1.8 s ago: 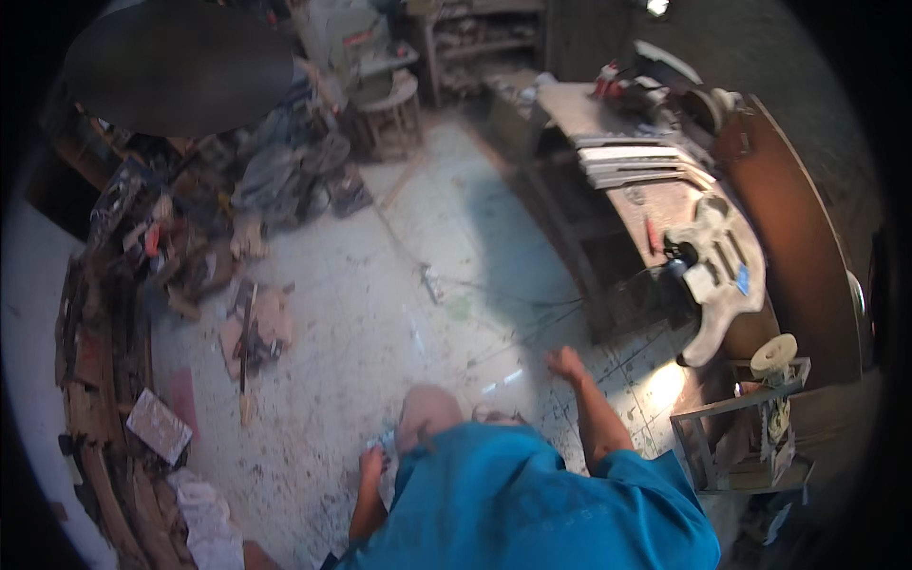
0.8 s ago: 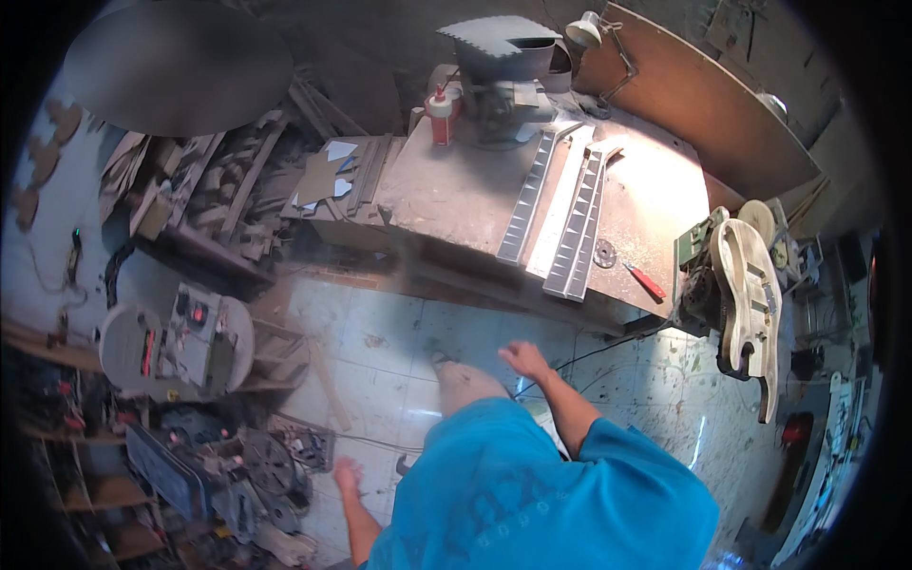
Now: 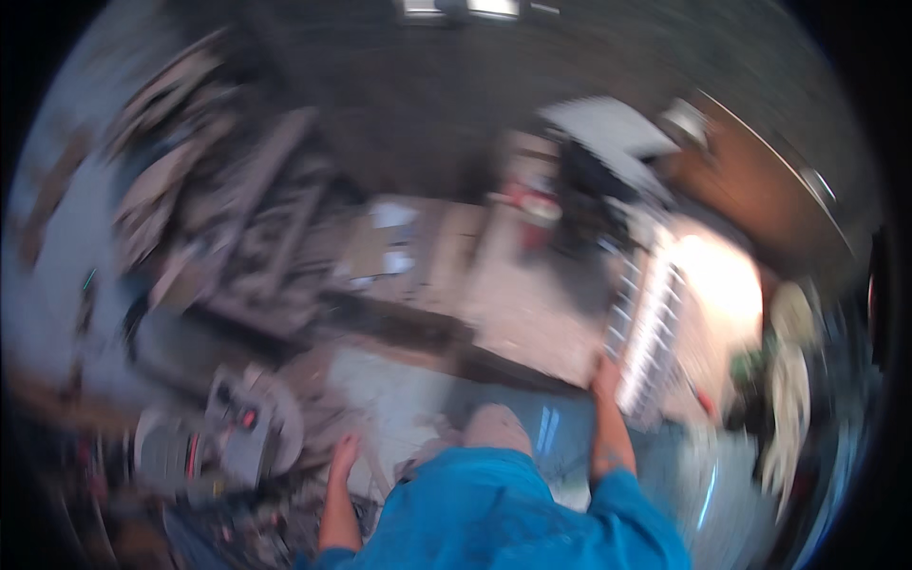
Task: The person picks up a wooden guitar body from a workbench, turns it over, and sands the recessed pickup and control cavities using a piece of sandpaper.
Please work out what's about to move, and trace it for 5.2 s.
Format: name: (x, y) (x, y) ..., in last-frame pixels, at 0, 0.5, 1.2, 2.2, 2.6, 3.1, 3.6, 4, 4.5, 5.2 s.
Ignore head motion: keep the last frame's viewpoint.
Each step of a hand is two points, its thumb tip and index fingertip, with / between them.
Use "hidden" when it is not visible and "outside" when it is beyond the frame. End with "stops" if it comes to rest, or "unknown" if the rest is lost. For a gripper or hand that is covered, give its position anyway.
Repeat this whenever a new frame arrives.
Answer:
box-shaped wooden spindle sander: (178, 281) (178, 281) (179, 272) (237, 304) (337, 321) (460, 351) (447, 326) (480, 313) (530, 322) (528, 316)
cream power cord with plug: hidden hidden hidden hidden hidden hidden (503, 390) (465, 446) (457, 427) (467, 436)
left hand: (356, 433)/(358, 433) (249, 335)/(250, 331) (164, 252)/(158, 261) (227, 286)/(223, 281) (332, 303)/(329, 286) (447, 341)/(468, 319) (446, 318)/(467, 300) (488, 312)/(503, 299) (544, 325)/(554, 317) (471, 335)/(466, 334)
right hand: (598, 365)/(598, 356) (592, 358)/(601, 356) (562, 410)/(576, 411) (479, 364)/(482, 362) (525, 457)/(527, 455) (514, 354)/(520, 334) (522, 395)/(497, 407) (478, 477)/(461, 484) (441, 446)/(439, 448) (459, 450)/(454, 452)

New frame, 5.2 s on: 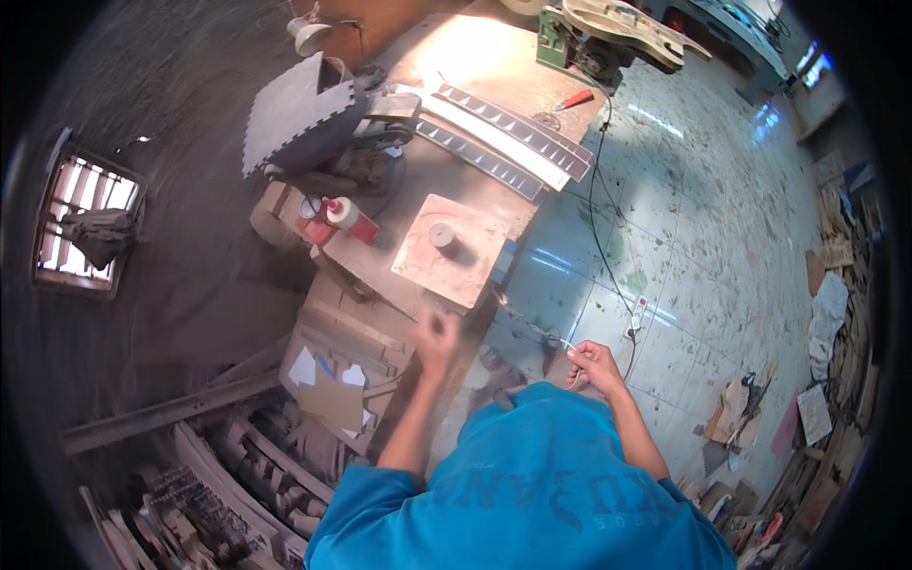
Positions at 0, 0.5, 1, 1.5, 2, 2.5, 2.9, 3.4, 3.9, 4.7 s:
cream power cord with plug: (556, 341) (564, 294) (615, 370) (641, 386) (679, 376) (699, 356) (635, 348) (583, 340) (570, 355) (562, 363)
left hand: (451, 317)/(447, 322) (565, 362)/(562, 363) (635, 345)/(651, 362) (491, 401)/(500, 406) (421, 411)/(427, 410) (446, 366)/(455, 371) (559, 368)/(543, 365) (577, 349)/(564, 343) (573, 341)/(560, 335) (575, 343)/(564, 335)
right hand: (569, 351)/(570, 357) (587, 299)/(569, 305) (617, 343)/(609, 331) (750, 316)/(747, 316) (849, 368)/(842, 367) (860, 335)/(853, 329) (703, 307)/(705, 313) (645, 316)/(649, 321) (638, 323)/(640, 325) (634, 323)/(636, 323)

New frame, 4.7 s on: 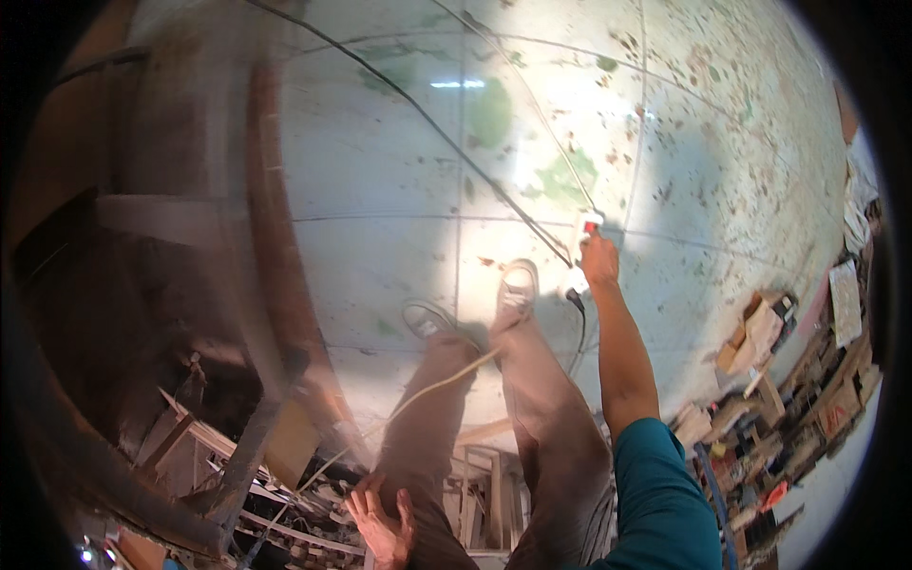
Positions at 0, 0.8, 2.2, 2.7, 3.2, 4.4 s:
left hand: (401, 491)/(380, 477) (445, 518)/(428, 479) (429, 545)/(436, 526) (449, 536)/(449, 520) (465, 544)/(463, 528) (355, 530)/(363, 515)
right hand: (583, 244)/(590, 240) (785, 307)/(699, 254) unknown

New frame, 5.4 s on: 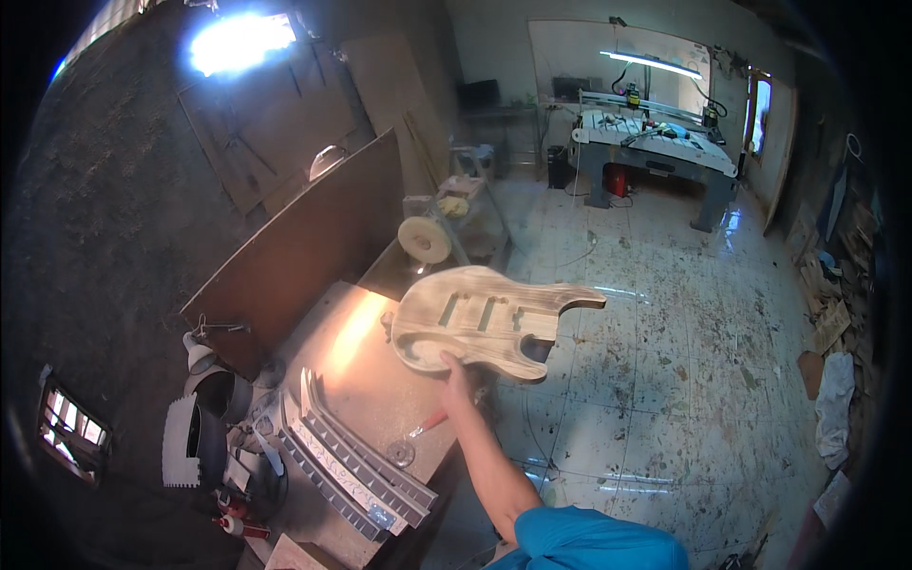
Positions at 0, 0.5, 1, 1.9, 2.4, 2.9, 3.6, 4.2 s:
wooden guitar body: (477, 319) (485, 420) outside outside outside outside outside outside
right hand: (442, 355)/(456, 352) (516, 467)/(512, 460) outside outside outside outside outside/(368, 566) outside/(364, 563)

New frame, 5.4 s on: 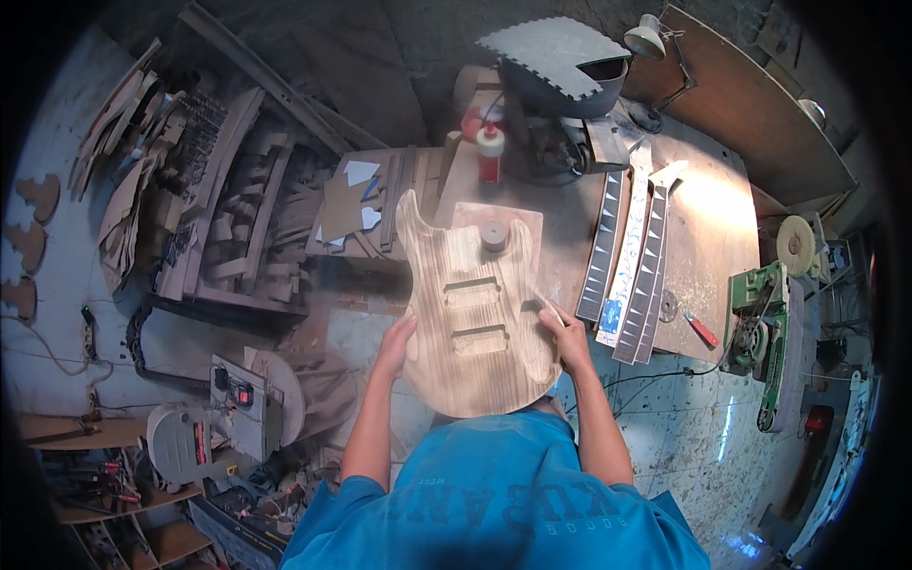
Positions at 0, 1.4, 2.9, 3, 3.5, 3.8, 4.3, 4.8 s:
wooden guitar body: (476, 315) (485, 320) (479, 330) (481, 329) (493, 333) (500, 333) (509, 350) (510, 365)
left hand: (413, 319)/(424, 313) (426, 325)/(434, 319) (420, 324)/(430, 319) (420, 322)/(430, 318) (435, 318)/(445, 313) (442, 318)/(450, 314) (451, 332)/(461, 330) (450, 349)/(460, 345)
right hand: (540, 314)/(544, 302) (552, 322)/(552, 312) (544, 346)/(548, 333) (543, 348)/(548, 334) (555, 357)/(559, 342) (561, 361)/(565, 346) (569, 375)/(573, 360) (568, 391)/(573, 375)

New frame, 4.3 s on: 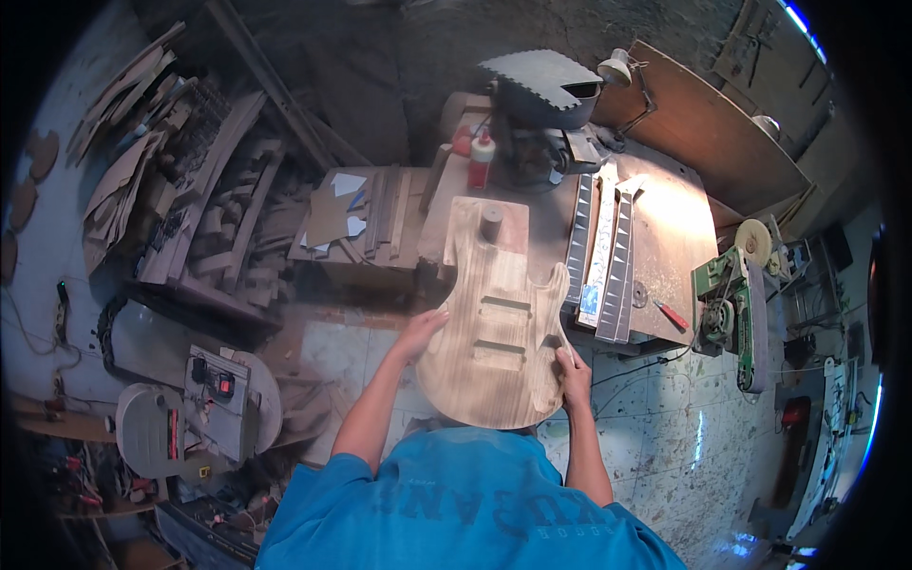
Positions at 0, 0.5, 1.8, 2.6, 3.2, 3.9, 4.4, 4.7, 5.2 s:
wooden guitar body: (500, 332) (502, 345) (493, 329) (489, 319) (482, 322) (479, 321) (478, 316) (478, 312) (477, 307)
left hand: (445, 315)/(452, 317) (445, 331)/(451, 331) (432, 314)/(439, 313) (427, 314)/(435, 312) (421, 322)/(430, 320) (418, 323)/(426, 321) (416, 321)/(425, 318) (417, 317)/(425, 315) (417, 312)/(424, 311)
right hand: (558, 351)/(559, 340) (559, 366)/(560, 354) (554, 341)/(555, 331) (549, 328)/(550, 319) (544, 322)/(542, 312) (540, 317)/(539, 308) (538, 309)/(537, 301) (538, 305)/(537, 297) (536, 300)/(535, 293)

